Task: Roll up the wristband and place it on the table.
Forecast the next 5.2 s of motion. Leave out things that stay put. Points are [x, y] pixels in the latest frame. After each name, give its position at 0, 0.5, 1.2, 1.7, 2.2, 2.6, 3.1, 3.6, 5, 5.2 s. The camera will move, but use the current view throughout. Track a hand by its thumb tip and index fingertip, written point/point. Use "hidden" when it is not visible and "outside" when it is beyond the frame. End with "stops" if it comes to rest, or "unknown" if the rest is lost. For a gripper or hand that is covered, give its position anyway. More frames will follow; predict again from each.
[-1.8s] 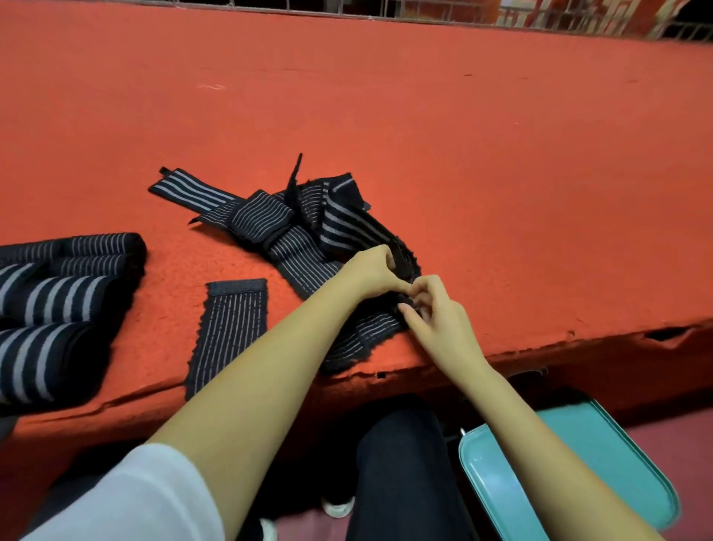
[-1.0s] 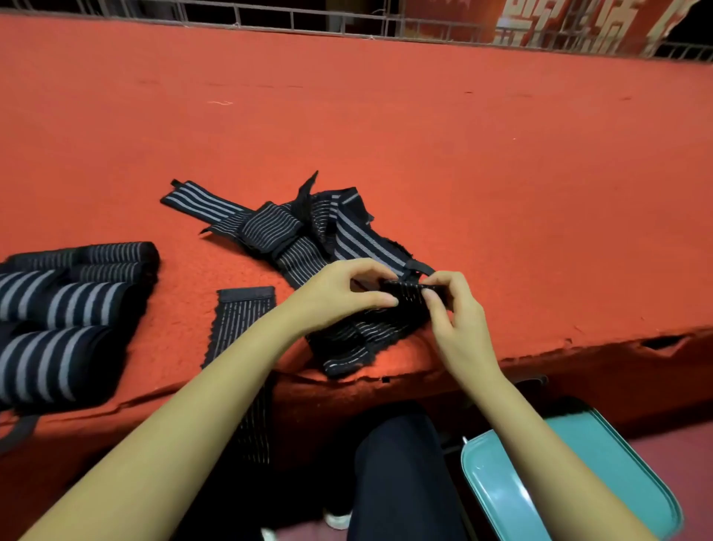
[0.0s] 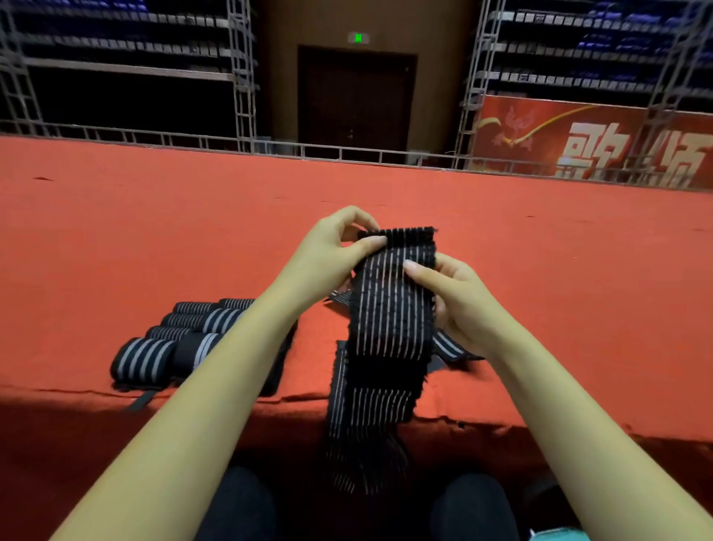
black thin-striped wrist wrap: [390, 329] [345, 393] [353, 397] [353, 387] stops
left hand: [380, 237]/[376, 237] [342, 337]/[336, 338] [347, 344]/[343, 346] [349, 338]/[348, 336] [348, 337]/[349, 336] [349, 339]/[348, 332] [357, 346]/[360, 342] [355, 342]/[356, 338] [351, 347]/[352, 337] [351, 340]/[356, 341]
right hand: [403, 262]/[392, 260] [361, 342]/[353, 343] [365, 348]/[365, 351] [367, 341]/[364, 341] [368, 340]/[366, 341] [370, 342]/[373, 333] [365, 347]/[367, 343] [369, 342]/[366, 341] [367, 342]/[360, 344] [366, 346]/[360, 344]

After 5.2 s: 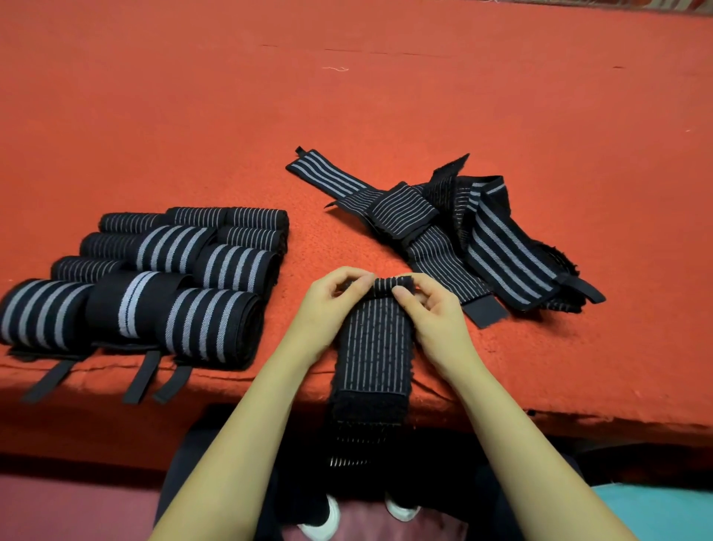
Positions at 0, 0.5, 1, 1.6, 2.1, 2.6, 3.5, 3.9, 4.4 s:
black thin-striped wrist wrap: [375, 351] [373, 353] [370, 347] [376, 341] [378, 346] [384, 337] [382, 353] [379, 351] [376, 352]
left hand: [370, 280]/[379, 280] [374, 292]/[378, 275] [363, 275]/[363, 269] [367, 244]/[368, 235] [357, 216]/[359, 207] [361, 203]/[361, 196] [372, 274]/[384, 282] [377, 292]/[379, 289] [373, 296]/[375, 293]
right hand: [393, 289]/[385, 287] [390, 291]/[387, 274] [371, 314]/[377, 280] [378, 329]/[372, 312] [382, 349]/[400, 368] [370, 362]/[380, 325] [394, 291]/[394, 292] [398, 284]/[383, 278] [395, 290]/[387, 291]

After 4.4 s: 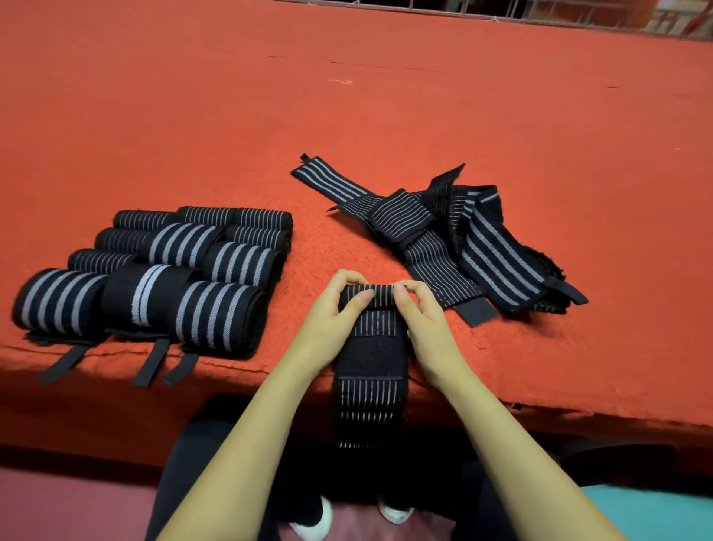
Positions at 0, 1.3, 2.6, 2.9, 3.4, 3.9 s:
right hand: [391, 288]/[383, 289] [389, 291]/[387, 291] [385, 301]/[385, 286] [382, 290]/[380, 284] stops

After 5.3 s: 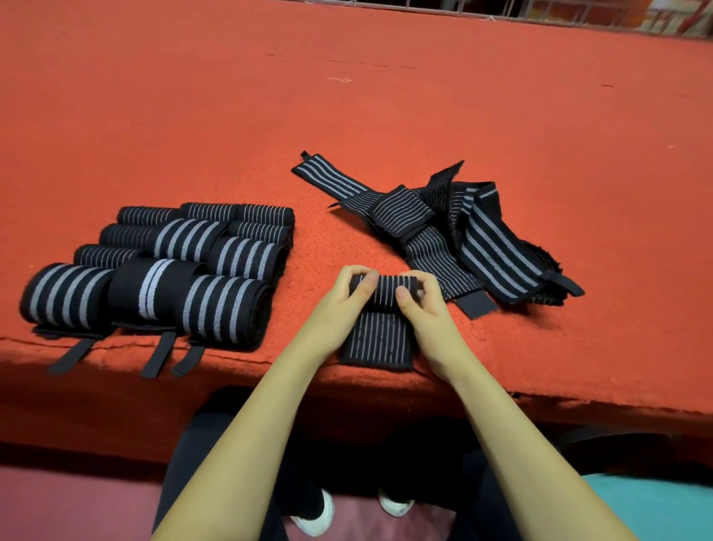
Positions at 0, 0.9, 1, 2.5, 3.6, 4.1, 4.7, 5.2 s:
black thin-striped wrist wrap: [382, 312] [377, 297] [380, 293] [347, 264] [323, 230] [318, 225] stops
black thin-striped wrist wrap: [432, 252] [432, 252] [432, 252] [432, 252] [432, 252] [432, 252] [424, 253] [444, 268]
black wrap with wide gray stripes: [498, 253] [498, 253] [498, 253] [498, 253] [498, 253] [498, 253] [510, 240] [532, 220]
black thin-striped wrist wrap: [444, 195] [444, 195] [444, 195] [444, 195] [444, 195] [444, 195] [443, 186] [472, 202]
left hand: [381, 270]/[379, 274] [373, 288]/[370, 271] [376, 277]/[369, 266] [331, 269]/[336, 240] [306, 228]/[311, 208] [303, 228]/[306, 205] [398, 226]/[397, 201] [447, 270]/[438, 248]
right hand: [389, 289]/[393, 280] [387, 290]/[390, 279] [388, 293]/[396, 277] [353, 262]/[352, 246] [337, 243]/[337, 221] [330, 239]/[330, 212] [438, 249]/[428, 220] [492, 256]/[475, 236]

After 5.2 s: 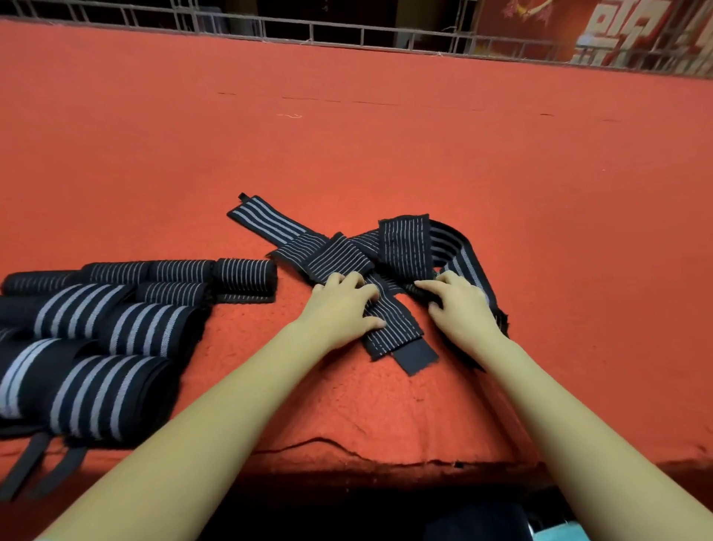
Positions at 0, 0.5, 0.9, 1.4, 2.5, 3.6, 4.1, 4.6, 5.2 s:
black thin-striped wrist wrap: [384, 315] [377, 314] [372, 300] [378, 291] [374, 301] [374, 275] [380, 245] [310, 266] [348, 498]
black wrap with wide gray stripes: [466, 262] [511, 296] [497, 297] stops
black thin-striped wrist wrap: [405, 245] [443, 233] [441, 240] stops
left hand: [385, 318]/[377, 293] [356, 291]/[347, 260] [416, 373]/[402, 329] [421, 358]/[400, 322] [369, 325]/[375, 316] [371, 270]/[365, 243] [382, 124]/[360, 148] unknown
right hand: [432, 298]/[415, 277] [454, 284]/[455, 266] [397, 331]/[410, 303] [403, 318]/[414, 300] [384, 327]/[398, 309] [374, 278]/[379, 281] [428, 120]/[429, 118] outside/[373, 21] [267, 317]/[236, 309]

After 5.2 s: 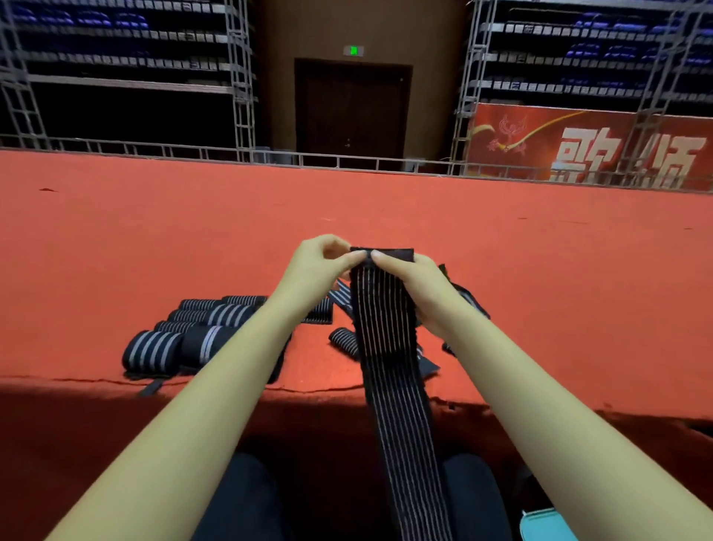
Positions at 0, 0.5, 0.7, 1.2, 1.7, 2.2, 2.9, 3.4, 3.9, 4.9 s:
black thin-striped wrist wrap: [390, 357] [349, 356] [347, 356] [355, 356] [432, 371] [428, 380] [431, 371] [425, 318] [410, 310] [350, 380]
left hand: [362, 251]/[356, 255] [320, 310]/[305, 318] [319, 313]/[314, 322] [345, 302]/[336, 310] [380, 317]/[378, 312] [429, 313]/[423, 307] [424, 327]/[420, 324] [415, 266]/[412, 270] [396, 201]/[393, 205] [341, 326]/[338, 329]
right hand: [374, 258]/[361, 262] [368, 340]/[366, 332] [353, 356]/[357, 344] [422, 347]/[436, 350] [433, 314]/[421, 303] [442, 307]/[431, 296] [429, 320]/[428, 320] [429, 273]/[424, 279] [422, 216]/[409, 217] [362, 332]/[374, 342]

